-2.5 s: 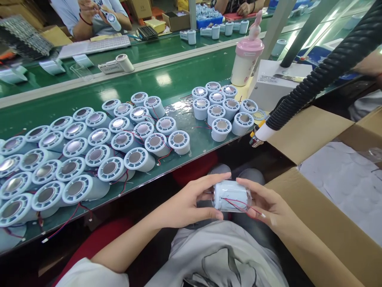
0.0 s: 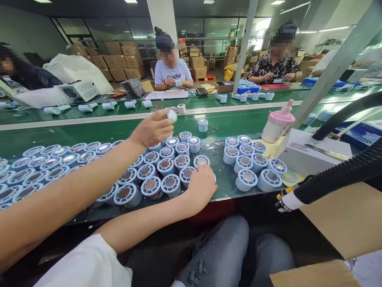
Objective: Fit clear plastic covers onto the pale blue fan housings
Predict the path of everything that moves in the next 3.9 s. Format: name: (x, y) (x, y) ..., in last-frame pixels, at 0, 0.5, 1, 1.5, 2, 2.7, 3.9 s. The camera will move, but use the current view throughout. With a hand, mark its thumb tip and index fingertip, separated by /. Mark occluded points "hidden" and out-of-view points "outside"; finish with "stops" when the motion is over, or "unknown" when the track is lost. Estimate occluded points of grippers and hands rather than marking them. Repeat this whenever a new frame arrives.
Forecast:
pale blue fan housing: (202, 164) (222, 193) (229, 245) (236, 232) (241, 239) (241, 245) (241, 249)
clear plastic cover: hidden (295, 251) (265, 245) (256, 242) (247, 240) (246, 246) (247, 252)
left hand: (169, 120)/(185, 127) (235, 205)/(225, 189) (243, 235)/(240, 242) (245, 254)/(244, 228) (242, 268)/(250, 228) (239, 284)/(250, 230) outside/(251, 237)

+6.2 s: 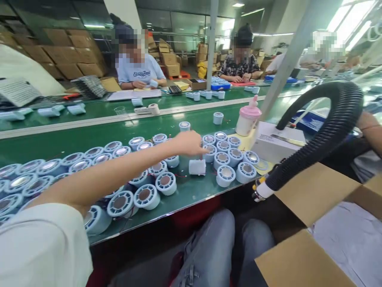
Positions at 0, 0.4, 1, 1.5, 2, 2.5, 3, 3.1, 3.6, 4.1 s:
pale blue fan housing: (197, 167) (200, 163) (191, 175) (213, 252) (215, 236) (225, 245) (225, 248) (225, 248) (225, 253) (226, 255)
clear plastic cover: hidden hidden (290, 254) (236, 238) (239, 242) (232, 248) (232, 249) (232, 250) (233, 255) (233, 257)
left hand: (208, 152)/(195, 150) (204, 177)/(201, 161) (197, 184)/(197, 168) (225, 245)/(227, 248) (226, 261)/(223, 222) (228, 272)/(235, 229) (226, 282)/(229, 222) (225, 285)/(230, 225) outside/(231, 231) outside/(232, 235)

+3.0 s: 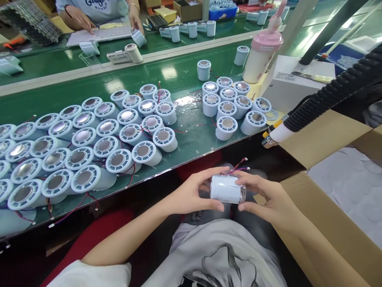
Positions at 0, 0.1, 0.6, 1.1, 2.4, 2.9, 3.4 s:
pale blue fan housing: (226, 189) (226, 189) (227, 193) (227, 195) (231, 200) (264, 147) (273, 166)
clear plastic cover: (232, 190) (232, 190) (233, 194) (234, 196) (237, 202) (276, 149) (295, 166)
left hand: (227, 213)/(229, 169) (226, 215)/(231, 171) (224, 219)/(232, 175) (222, 219)/(233, 178) (227, 229)/(235, 176) (252, 162)/(257, 132) (242, 187)/(253, 156)
right hand: (238, 206)/(235, 185) (239, 206)/(236, 184) (242, 200)/(235, 182) (242, 181)/(234, 185) (239, 216)/(236, 181) (253, 166)/(260, 153) (255, 184)/(252, 163)

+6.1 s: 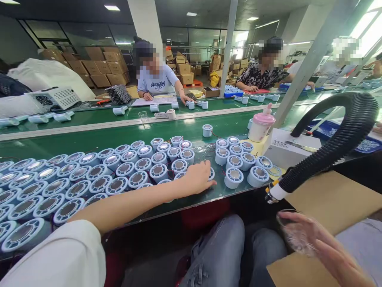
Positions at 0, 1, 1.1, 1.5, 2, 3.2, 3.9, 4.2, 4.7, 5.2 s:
pale blue fan housing: (208, 174) (227, 225) (227, 227) (231, 231) (235, 242) (235, 245) (269, 204) (255, 207) (252, 212) (249, 211)
clear plastic cover: hidden (246, 233) (242, 234) (238, 234) (242, 246) (244, 251) (271, 211) (260, 214) (269, 227) (268, 226)
left hand: (215, 185)/(209, 167) (237, 250)/(235, 216) (237, 260)/(237, 220) (237, 259)/(238, 217) (235, 276)/(242, 222) (230, 282)/(242, 224) (272, 209)/(272, 195) (254, 217)/(251, 196) (247, 222)/(265, 215) (242, 219)/(256, 234)

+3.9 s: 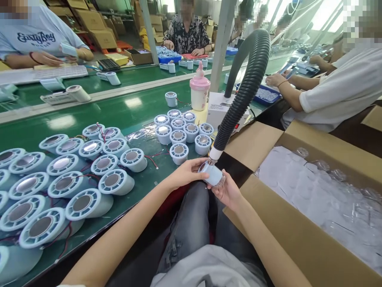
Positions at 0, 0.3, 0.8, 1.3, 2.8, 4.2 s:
pale blue fan housing: (211, 174) (199, 183) (187, 196) (185, 195) (198, 204) hidden
clear plastic cover: (215, 178) (206, 186) (212, 195) (210, 194) (202, 203) hidden
left hand: (212, 178)/(214, 164) (199, 193)/(196, 173) (193, 201)/(207, 186) (189, 200)/(203, 207) (200, 226)/(206, 186) outside
right hand: (220, 170)/(209, 174) (212, 172)/(203, 184) (213, 177)/(210, 196) (212, 179)/(211, 196) (210, 186)/(197, 208) outside

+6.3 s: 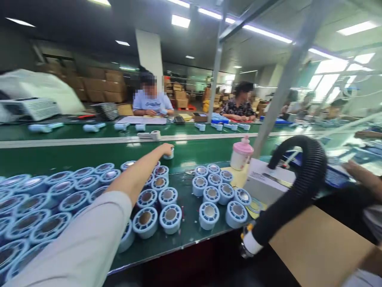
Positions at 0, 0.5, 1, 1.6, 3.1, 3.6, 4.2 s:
pale blue fan housing: (169, 152) (166, 167) stops
clear plastic cover: (169, 155) (166, 170) stops
pale blue fan housing: (170, 218) (175, 223) outside outside outside outside (248, 277)
clear plastic cover: hidden hidden hidden outside outside outside (255, 286)
left hand: (185, 148)/(183, 144) (184, 244)/(175, 219) (165, 246)/outside outside outside outside (252, 285)/(251, 250)

